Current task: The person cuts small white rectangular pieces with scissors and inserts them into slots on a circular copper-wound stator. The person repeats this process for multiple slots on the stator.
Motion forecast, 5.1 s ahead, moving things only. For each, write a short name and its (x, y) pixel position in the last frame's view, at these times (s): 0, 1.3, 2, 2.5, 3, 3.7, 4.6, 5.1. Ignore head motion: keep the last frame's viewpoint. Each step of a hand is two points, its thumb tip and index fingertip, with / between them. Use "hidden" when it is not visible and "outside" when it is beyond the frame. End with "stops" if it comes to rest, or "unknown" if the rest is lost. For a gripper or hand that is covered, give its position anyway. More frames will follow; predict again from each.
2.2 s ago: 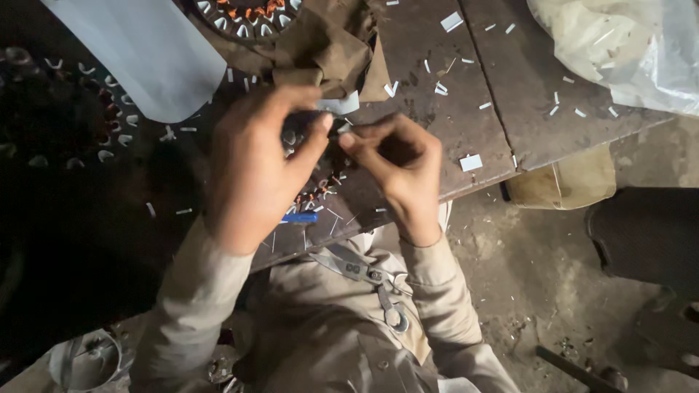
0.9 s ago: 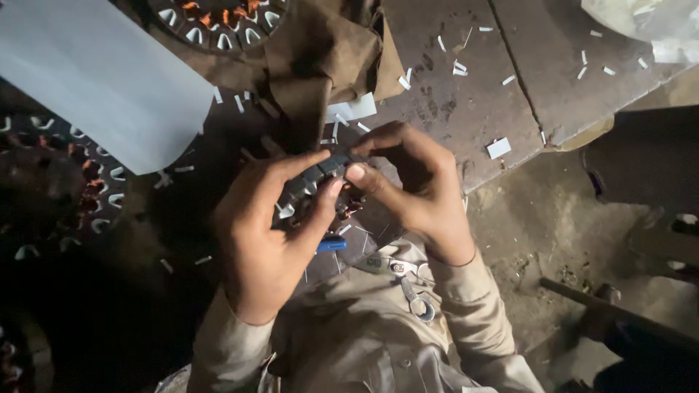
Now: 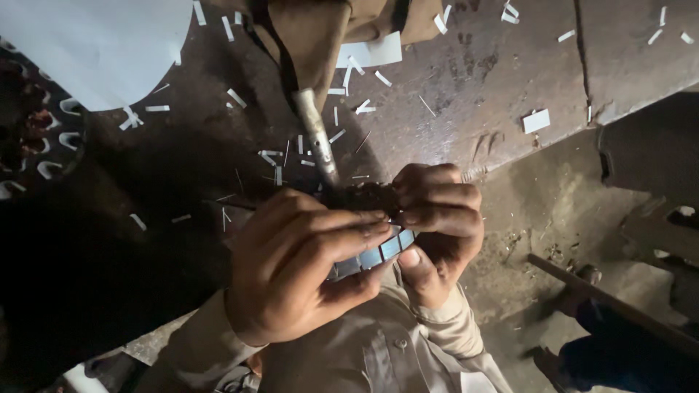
copper-wound stator with white inserts: (355, 235) hidden outside stops
copper-wound stator with open slots: hidden outside outside (419, 214) (381, 224) hidden (360, 192) (360, 192)
large metal scissors: (389, 239) (389, 239) (389, 239) (389, 239) (389, 239) hidden (472, 202) (444, 211)
small white rectangular piece: (536, 121) (536, 121) (536, 121) (536, 121) (536, 121) (537, 137) (542, 165) (539, 179)
right hand: (403, 258)/(417, 225) (494, 230)/(510, 206) (463, 248)/(469, 231) (459, 206)/(473, 148) (450, 231)/(470, 204) (400, 284)/(398, 267) (446, 220)/(465, 218) (428, 238)/(449, 246)

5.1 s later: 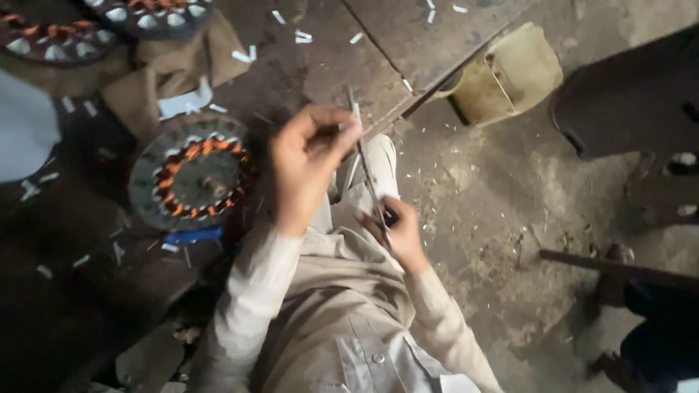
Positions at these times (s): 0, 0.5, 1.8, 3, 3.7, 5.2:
copper-wound stator with open slots: (194, 175) (194, 175) (192, 173) (219, 179) (261, 215) (191, 142)
large metal scissors: (371, 191) (346, 270) (217, 266) (217, 266) (217, 266) (338, 219)
small white rectangular piece: (355, 115) (342, 252) hidden hidden hidden hidden
left hand: (359, 132)/(353, 122) (340, 251)/(338, 238) (98, 190)/(82, 178) (156, 202)/(120, 184) (231, 247)/(191, 213) outside
right hand: (360, 219)/(384, 223) (361, 262)/(357, 245) (138, 181)/(127, 165) (172, 188)/(160, 147) (236, 232)/(248, 197) (363, 259)/(365, 237)

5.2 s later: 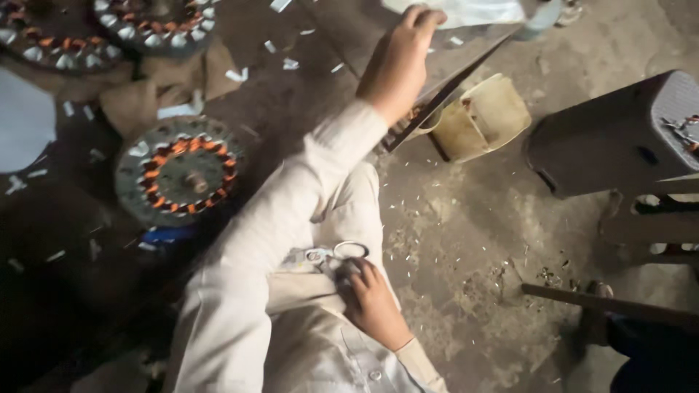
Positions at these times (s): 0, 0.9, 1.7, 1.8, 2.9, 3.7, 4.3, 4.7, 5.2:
large metal scissors: (319, 258) (316, 260) (348, 295) (362, 297) (235, 320) (256, 312) (302, 329) (291, 315) (291, 315)
small white rectangular piece: hidden hidden hidden hidden outside (94, 364) (230, 328) (213, 315) (145, 321)
left hand: (416, 47)/(439, 23) outside (304, 130)/(303, 119) (306, 133)/(307, 120) outside (102, 372)/(88, 364) (222, 336)/(218, 327) (207, 325)/(204, 324) (148, 310)/(124, 323)
right hand: (345, 297)/(346, 275) (350, 291)/(349, 263) (358, 330)/(353, 313) (362, 329)/(357, 310) outside/(229, 367) (231, 356)/(233, 339) (307, 340)/(284, 317) (225, 316)/(221, 306) (146, 338)/(138, 318)

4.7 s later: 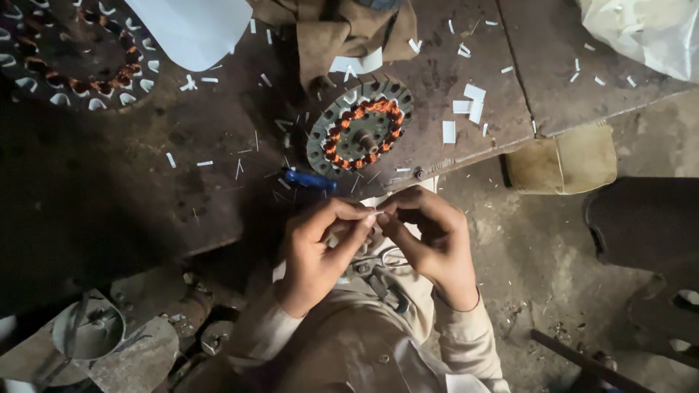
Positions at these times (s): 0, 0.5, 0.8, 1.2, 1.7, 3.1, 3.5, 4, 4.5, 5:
copper-wound stator with open slots: (359, 128) (359, 128) (361, 109) (355, 108) (355, 114) stops
large metal scissors: (366, 266) (366, 266) (366, 266) (366, 266) (366, 266) (388, 269) (358, 240) (299, 232) (291, 193) (233, 143)
small white rectangular piece: (376, 213) (327, 187) (320, 183) (309, 176) (295, 168) (196, 222) (225, 214) (233, 208) (206, 198) (208, 211)
left hand: (368, 219)/(365, 216) (323, 181)/(301, 181) (298, 126)/(294, 108) (294, 122)/(287, 90) (286, 180)/(290, 164) (200, 230)/(197, 212) (227, 223)/(222, 208) (236, 217)/(228, 207) (210, 209)/(197, 199) (209, 227)/(201, 217)
right hand: (383, 219)/(386, 208) (329, 201)/(335, 181) (327, 124)/(329, 102) (314, 117)/(310, 90) (328, 223)/(330, 189) (407, 303)/(408, 286) (361, 303)/(367, 245) (284, 264)/(303, 250) (261, 259)/(277, 228) (248, 240)/(246, 204)

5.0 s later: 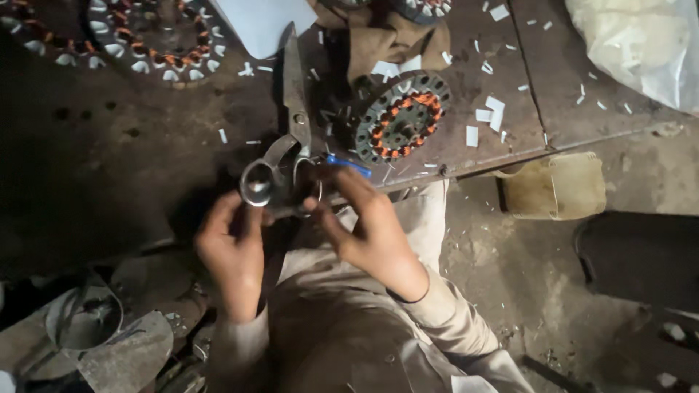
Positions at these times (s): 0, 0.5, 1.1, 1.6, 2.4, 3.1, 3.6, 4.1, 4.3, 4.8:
large metal scissors: (298, 126) (297, 115) (297, 115) (297, 115) (297, 115) (297, 115) (297, 115) (297, 115) (297, 115) (287, 145)
small white rectangular piece: (258, 188) (332, 199) (378, 183) hidden hidden hidden hidden hidden hidden hidden
small white rectangular piece: (472, 136) (472, 136) (472, 136) (472, 136) (472, 136) (472, 136) (472, 136) (472, 136) (459, 144) (253, 187)
left hand: (257, 203)/(250, 192) (323, 211)/(322, 195) (371, 178)/(355, 177) (373, 127)/(376, 91) (395, 113)/(380, 88) (396, 101)/(390, 81) (412, 97)/(409, 80) (490, 177)/(498, 148) (457, 194)/(475, 164) (251, 203)/(256, 192)
right hand: (310, 212)/(313, 178) (356, 209)/(350, 196) (379, 196)/(389, 175) (403, 109)/(410, 99) (400, 101)/(403, 71) (412, 98)/(415, 76) (428, 104)/(439, 71) (432, 256)/(438, 248) (419, 271)/(422, 266) (292, 223)/(308, 206)

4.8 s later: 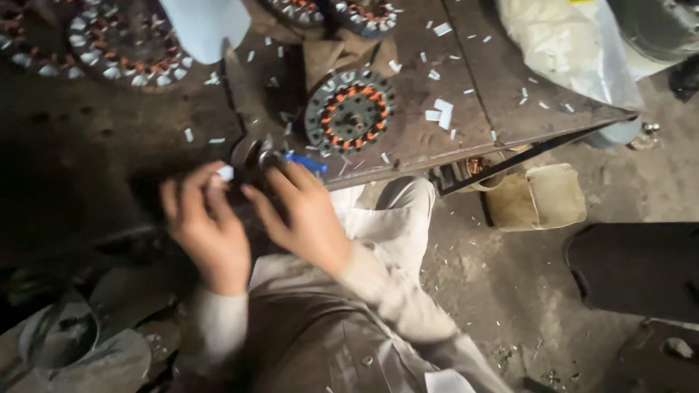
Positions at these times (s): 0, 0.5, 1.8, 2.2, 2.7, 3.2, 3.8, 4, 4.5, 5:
copper-wound stator with open slots: (349, 111) (349, 111) (349, 111) (349, 111) (349, 111) (349, 111) (349, 111) (349, 111) (347, 84) (355, 83)
large metal scissors: (253, 133) (278, 186) (293, 217) (288, 194) (268, 113) (267, 102) stops
small white rectangular piece: (225, 172) (206, 182) (236, 166) (231, 146) (257, 149) (318, 152) (311, 141) hidden hidden hidden
left hand: (219, 179)/(223, 168) (212, 182)/(204, 172) (239, 170)/(235, 161) (226, 151)/(221, 140) (250, 154)/(248, 143) (317, 156)/(309, 157) (307, 135)/(299, 131) (300, 102)/(295, 77) (322, 78)/(329, 53) (326, 70)/(329, 49)
right hand: (259, 195)/(272, 178) (268, 240)/(294, 198) (277, 236)/(288, 227) (268, 207)/(280, 192) (278, 154)/(273, 137) (327, 150)/(328, 146) (318, 144)/(322, 125) (326, 104)/(328, 84) (349, 57)/(348, 43) (349, 68)/(355, 48)

